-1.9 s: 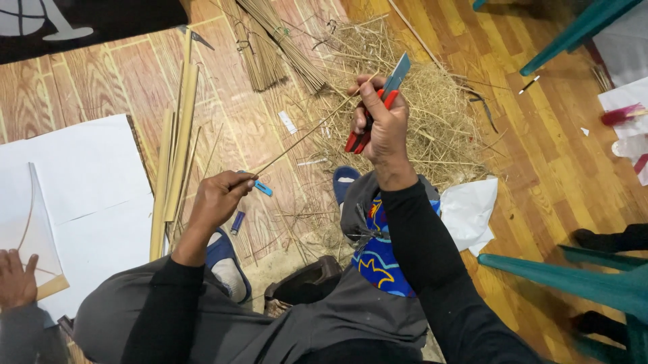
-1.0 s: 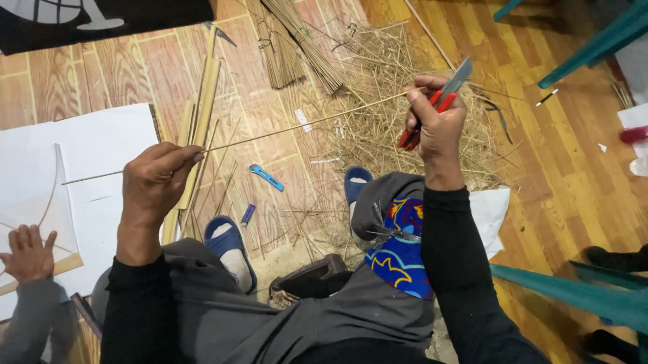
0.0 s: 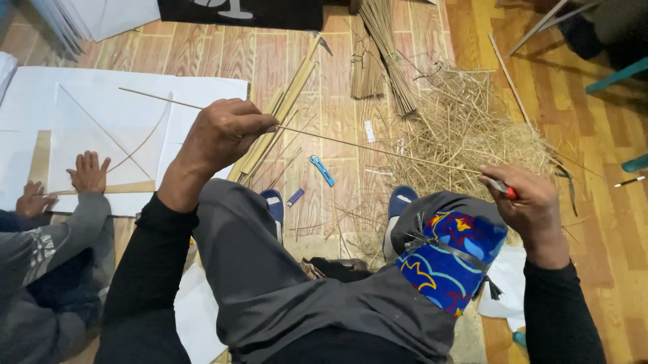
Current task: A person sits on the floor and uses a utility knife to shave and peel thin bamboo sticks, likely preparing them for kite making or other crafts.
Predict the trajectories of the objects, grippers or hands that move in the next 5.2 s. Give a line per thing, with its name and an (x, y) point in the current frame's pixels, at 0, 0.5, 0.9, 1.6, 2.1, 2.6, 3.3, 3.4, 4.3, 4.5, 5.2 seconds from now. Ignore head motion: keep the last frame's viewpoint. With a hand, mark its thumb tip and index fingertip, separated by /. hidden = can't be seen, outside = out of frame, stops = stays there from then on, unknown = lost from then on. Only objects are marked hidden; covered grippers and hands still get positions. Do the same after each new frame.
thin bamboo stick: (309, 134) (364, 137) (375, 139) (377, 101) (381, 75) (391, 50) (420, 126) (433, 109) (365, 182) (354, 193) (357, 199)
red utility knife: (503, 189) (575, 189) (585, 184) (577, 175) (574, 163) (580, 152) (552, 149) (532, 146) (374, 168) (375, 169) (381, 172)
left hand: (270, 124)/(270, 125) (191, 95)/(189, 89) (200, 105)/(193, 102) (191, 86)/(183, 87) (194, 88)/(189, 94) (200, 85)/(197, 93) (263, 140)/(261, 135) (292, 142)/(290, 138) (365, 141)/(364, 137) (366, 150)/(369, 147) (361, 149)/(358, 146)
right hand: (484, 179)/(485, 171) (546, 174)/(552, 169) (559, 168)/(561, 167) (560, 157)/(565, 159) (560, 144)/(562, 150) (565, 131)/(565, 140) (577, 121)/(571, 116) (558, 115)/(546, 111) (354, 167)/(351, 170) (351, 168)/(357, 181) (361, 165)/(358, 166)

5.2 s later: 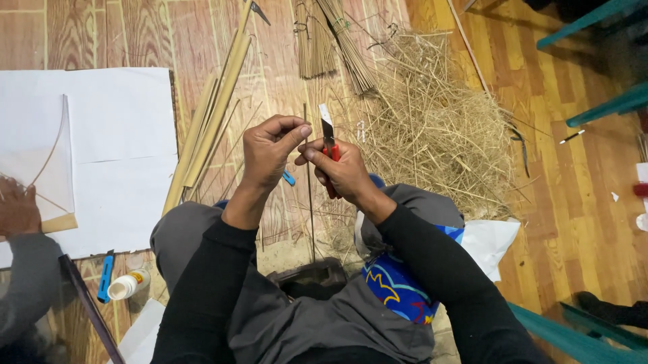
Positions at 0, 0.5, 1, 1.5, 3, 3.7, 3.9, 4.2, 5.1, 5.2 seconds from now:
thin bamboo stick: (309, 187) (305, 189) (304, 190) (306, 187) (324, 148) (310, 204) (309, 205) (308, 204) (242, 166) (235, 162)
red utility knife: (331, 154) (325, 158) (324, 157) (332, 155) (395, 144) (371, 148) (371, 148) (369, 147) (313, 206) (313, 212)
left hand: (305, 130)/(302, 126) (304, 124)/(296, 108) (300, 120)/(301, 114) (308, 125)/(308, 119) (314, 152)/(317, 156) (305, 209)/(310, 204) (306, 212)/(308, 206) (303, 210)/(305, 205) (133, 29)/(148, 38) (118, 34)/(132, 44)
right hand: (308, 148)/(305, 149) (304, 155)/(301, 153) (301, 157)/(302, 156) (311, 145)/(308, 144) (382, 124)/(373, 110) (357, 131)/(348, 124) (356, 131)/(346, 123) (352, 130)/(347, 123) (289, 205)/(284, 209) (288, 211)/(283, 217)

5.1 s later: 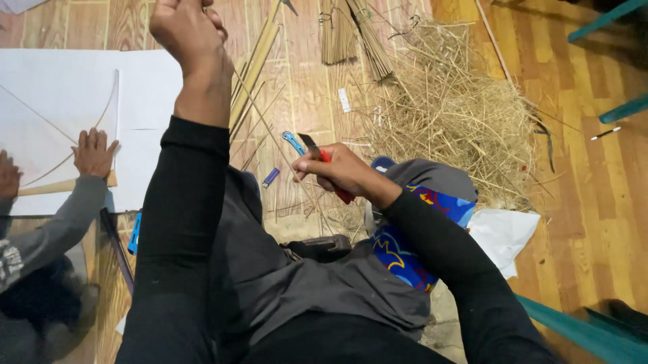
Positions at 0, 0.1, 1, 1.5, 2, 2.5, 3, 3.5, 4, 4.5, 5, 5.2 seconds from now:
thin bamboo stick: (265, 123) (260, 121) (304, 112) (299, 116) (300, 117) (298, 115) (299, 108) (290, 109) (276, 103) (288, 109) (297, 112) (298, 112)
red utility knife: (327, 168) (327, 174) (345, 152) (340, 158) (339, 160) (339, 161) (337, 161) (332, 170) (338, 165) stops
left hand: outside/(196, 0) outside/(182, 6) (304, 102)/(304, 95) (303, 112)/(303, 105) (304, 116)/(304, 108) (303, 116)/(304, 109) (306, 117)/(306, 109) (292, 109)/(295, 103) (280, 102)/(278, 94) (290, 108)/(294, 107) (303, 124)/(305, 114) (303, 124)/(304, 115)
right hand: (305, 164)/(300, 169) (304, 169)/(299, 177) (324, 145)/(317, 141) (318, 156)/(315, 152) (316, 158)/(316, 155) (316, 157)/(315, 155) (314, 158)/(314, 156) (309, 172)/(310, 170) (314, 169)/(317, 165) (311, 172)/(314, 169) (314, 170)/(316, 162) (314, 170)/(315, 163)

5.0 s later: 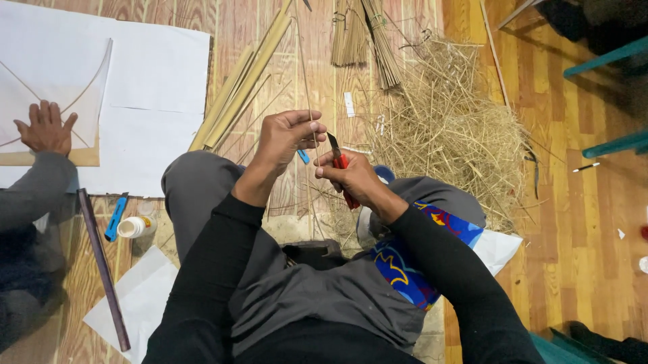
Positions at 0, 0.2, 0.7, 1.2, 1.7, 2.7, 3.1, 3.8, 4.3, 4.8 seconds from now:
thin bamboo stick: (309, 111) (309, 111) (286, 75) (267, 94) (293, 74) (324, 108) (315, 170) (282, 195) (279, 189) (302, 188)
red utility knife: (342, 171) (342, 172) (330, 199) (366, 136) (375, 144) (398, 129) (382, 142) (400, 132) (401, 130) (390, 136)
left hand: (314, 125)/(316, 114) (314, 125)/(315, 115) (288, 77)/(292, 73) (289, 19)/(305, 14) (304, 40)/(313, 32) (315, 123)/(324, 115) (308, 177)/(320, 171) (274, 199)/(283, 194) (278, 195)/(283, 185) (296, 187)/(303, 187)
right hand: (319, 173)/(321, 164) (319, 173)/(321, 166) (310, 206)/(311, 202) (345, 140)/(341, 142) (353, 134)/(342, 135) (393, 106)/(378, 95) (364, 125)/(360, 122) (392, 109)/(384, 105) (396, 108)/(391, 107) (373, 120)/(375, 117)

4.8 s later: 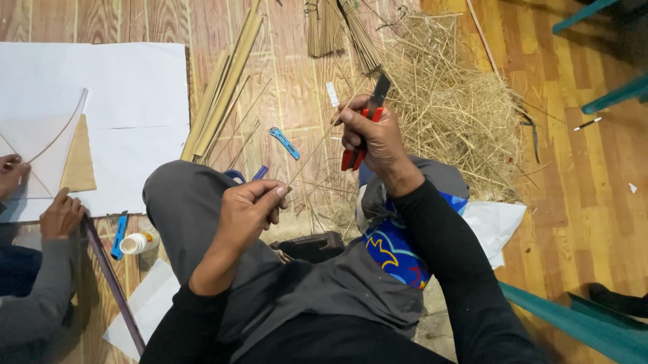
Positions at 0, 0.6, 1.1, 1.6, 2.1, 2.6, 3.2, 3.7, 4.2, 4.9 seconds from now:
thin bamboo stick: (286, 190) (301, 200) (354, 233) (357, 229) (361, 240) (360, 235) (353, 236) stops
red utility knife: (366, 123) (367, 144) (454, 199) (466, 223) (462, 209) (458, 204) (427, 221) (419, 223) (414, 224) (413, 220)
left hand: (280, 190)/(287, 189) (299, 201)/(305, 198) (354, 232)/(356, 233) (358, 228)/(359, 230) (358, 244)/(360, 245) (360, 236)/(363, 235) (352, 239)/(355, 239) stops
right hand: (345, 111)/(347, 107) (344, 133)/(346, 134) (436, 180)/(439, 182) (450, 206)/(449, 199) (443, 193)/(443, 192) (440, 188)/(443, 190) (392, 216)/(428, 179) (374, 221)/(422, 179) (369, 222)/(421, 179) (368, 220)/(421, 175)

